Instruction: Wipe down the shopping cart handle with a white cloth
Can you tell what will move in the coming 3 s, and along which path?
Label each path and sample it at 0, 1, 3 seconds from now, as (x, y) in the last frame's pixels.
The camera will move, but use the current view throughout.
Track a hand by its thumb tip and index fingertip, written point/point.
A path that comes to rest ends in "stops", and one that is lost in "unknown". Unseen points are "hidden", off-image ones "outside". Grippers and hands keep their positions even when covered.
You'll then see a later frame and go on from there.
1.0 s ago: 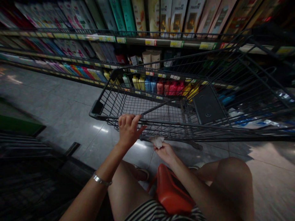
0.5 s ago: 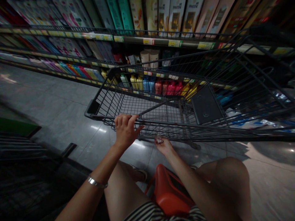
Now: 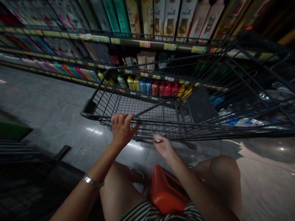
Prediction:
white cloth: (158, 137) (162, 138) (176, 142)
left hand: (140, 123)/(134, 116) (139, 123)/(133, 116) (135, 123)/(127, 116)
right hand: (156, 138)/(159, 135) (164, 143)/(158, 138) (175, 142)/(177, 142)

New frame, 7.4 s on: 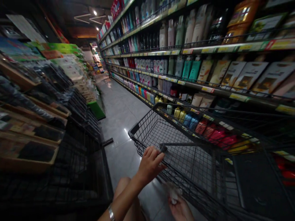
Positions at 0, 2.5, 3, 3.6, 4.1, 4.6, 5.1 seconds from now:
white cloth: hidden (184, 206) (196, 212) outside outside (213, 193) (193, 172)
dark wire shopping cart: (207, 160) (230, 162) (232, 162) (231, 162) (222, 161) (217, 155) (209, 146)
left hand: (167, 162)/(164, 156) (169, 159)/(168, 154) (169, 159)/(168, 154) (167, 160)/(165, 153) (156, 158)/(155, 151) (155, 156)/(153, 148) (153, 152)/(149, 143)

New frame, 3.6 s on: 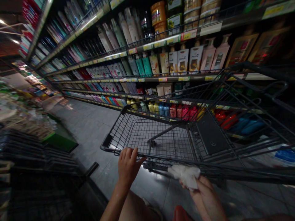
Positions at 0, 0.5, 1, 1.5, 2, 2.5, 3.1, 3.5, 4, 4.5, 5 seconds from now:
white cloth: (185, 175) (193, 173) (171, 159) (155, 152) (190, 157) (169, 160) (159, 161) (160, 156) (160, 161) (153, 160) (161, 163)
dark wire shopping cart: (185, 130) (182, 132) (178, 130) (172, 126) (169, 124) stops
left hand: (143, 154)/(138, 150) (133, 158)/(129, 153) (132, 156)/(127, 151) (129, 154)/(122, 149) (129, 156)/(119, 145) (149, 153)/(145, 149) (149, 153)/(146, 149) (147, 153)/(145, 149) (150, 153)/(145, 150) (143, 155)/(145, 149) (144, 153)/(145, 151)
right hand: (187, 176)/(185, 175) (205, 185)/(193, 171) (176, 171)/(167, 159) (159, 158)/(152, 151) (200, 164)/(190, 154) (177, 163)/(168, 157) (168, 166)/(161, 158) (166, 164)/(159, 161) (168, 167)/(159, 162) (161, 167)/(153, 161) (167, 171)/(158, 161)

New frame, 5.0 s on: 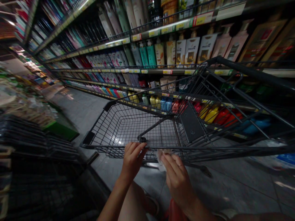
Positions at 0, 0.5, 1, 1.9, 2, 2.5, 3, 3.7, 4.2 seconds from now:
white cloth: (163, 158) (156, 156) (167, 156) (185, 158) (187, 157) (209, 158) (209, 157) (218, 158) (200, 160)
left hand: (146, 148)/(147, 145) (146, 148)/(147, 146) (146, 148)/(147, 146) (159, 147)/(155, 143) (159, 147)/(155, 143) (159, 147)/(155, 143) (159, 146)/(156, 142) (157, 147)/(155, 143) (148, 147)/(144, 143)
right hand: (169, 167)/(160, 157) (160, 160)/(153, 153) (176, 166)/(167, 156) (193, 166)/(185, 156) (195, 166)/(188, 157) (218, 165)/(210, 157) (214, 161)/(207, 156) (223, 163)/(218, 154) (206, 165)/(198, 159)

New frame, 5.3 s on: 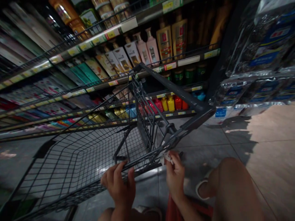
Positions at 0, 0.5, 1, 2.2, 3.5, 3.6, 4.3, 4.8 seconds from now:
white cloth: (169, 158) (165, 160) (171, 160) (163, 162) (159, 163) (158, 163) (152, 173) (146, 168)
left hand: (131, 167)/(126, 163) (127, 169)/(126, 163) (128, 168)/(127, 163) (131, 167)/(128, 164) (139, 163)/(129, 163) (141, 163)/(129, 162) (140, 161)/(129, 161) (139, 159)/(130, 158)
right hand: (167, 159)/(163, 156) (165, 162)/(162, 160) (171, 159)/(170, 155) (164, 169)/(162, 167) (159, 166)/(158, 164) (159, 168)/(156, 164) (157, 181)/(151, 175) (148, 170)/(142, 167)

